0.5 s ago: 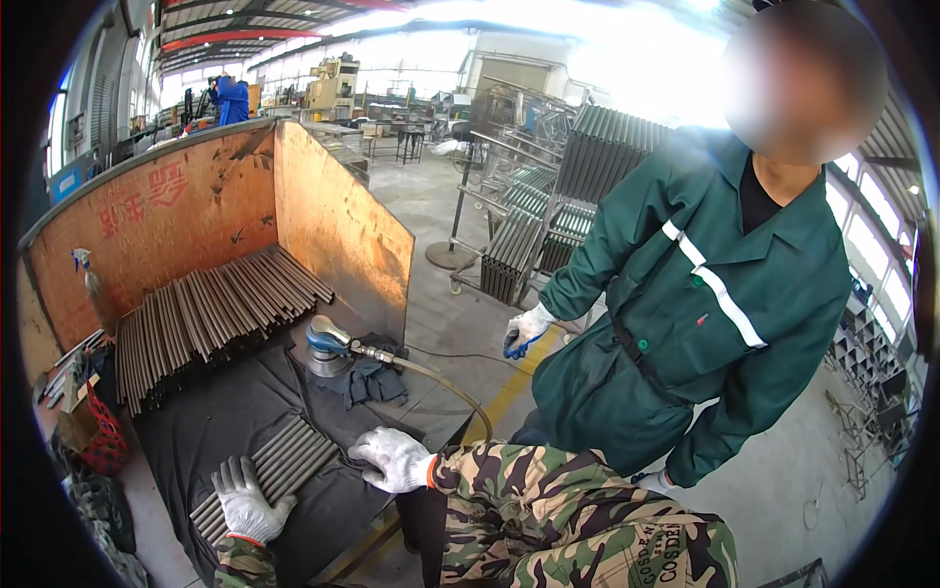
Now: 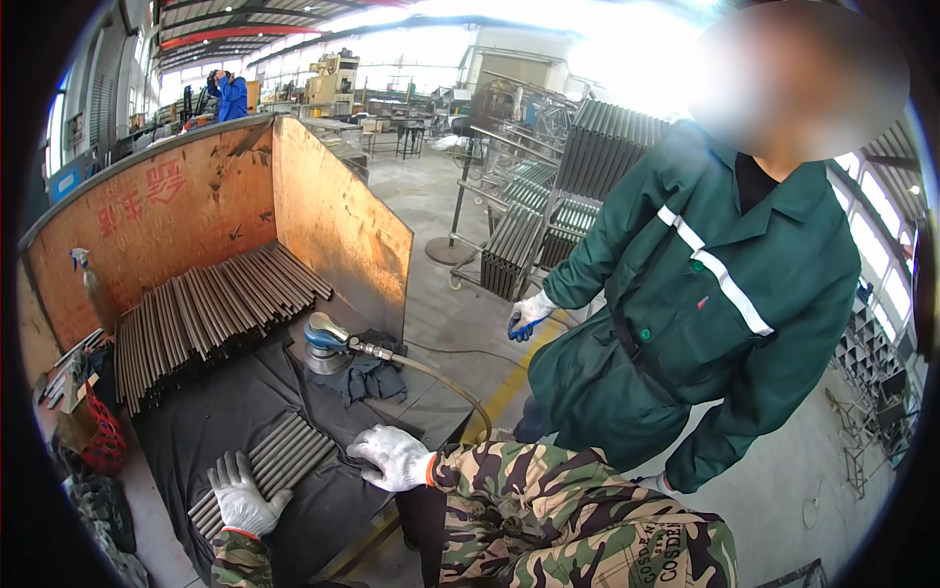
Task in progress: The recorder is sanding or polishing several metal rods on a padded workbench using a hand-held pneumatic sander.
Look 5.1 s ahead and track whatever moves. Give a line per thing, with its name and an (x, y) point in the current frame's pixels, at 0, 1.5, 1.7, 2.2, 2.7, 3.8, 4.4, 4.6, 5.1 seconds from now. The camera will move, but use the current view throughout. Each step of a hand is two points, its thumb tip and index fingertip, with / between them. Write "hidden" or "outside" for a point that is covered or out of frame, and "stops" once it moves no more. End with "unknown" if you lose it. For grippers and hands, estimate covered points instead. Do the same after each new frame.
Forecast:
left hand: (287, 498)/(234, 456) (264, 527)/(202, 489) (269, 515)/(212, 474) (255, 530)/(196, 486) (254, 531)/(197, 486) (262, 519)/(206, 480) (134, 466)/(100, 446) unknown
right hand: (368, 474)/(353, 451) (371, 472)/(357, 452) (385, 468)/(373, 447) (367, 475)/(354, 454) (367, 474)/(353, 454) (379, 465)/(365, 447) (388, 455)/(371, 439) (385, 460)/(366, 444) (385, 465)/(371, 448)

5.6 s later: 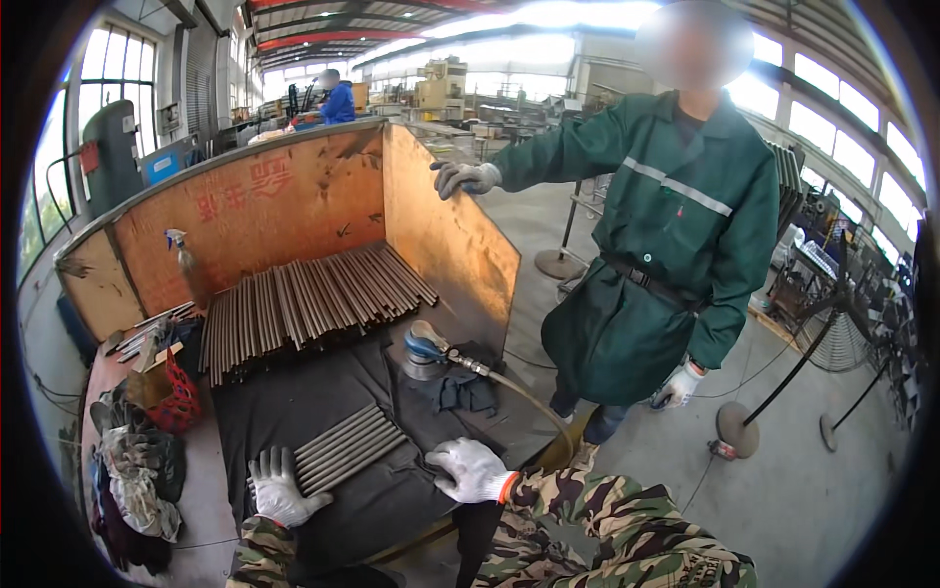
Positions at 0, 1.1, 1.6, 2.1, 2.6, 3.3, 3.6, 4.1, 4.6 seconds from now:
left hand: (330, 503)/(280, 451) (92, 299)/(74, 261) (92, 281)/(86, 269) (99, 273)/(95, 255) (215, 405)/(188, 390) (355, 483)/(309, 435) (348, 483)/(304, 445) (360, 475)/(312, 434) (361, 477)/(314, 436)
right hand: (439, 481)/(431, 460) (449, 477)/(438, 458) (445, 480)/(437, 460) (447, 483)/(437, 463) (447, 482)/(436, 461) (451, 483)/(441, 459) (441, 486)/(430, 463) (457, 475)/(445, 457) (460, 476)/(445, 457)

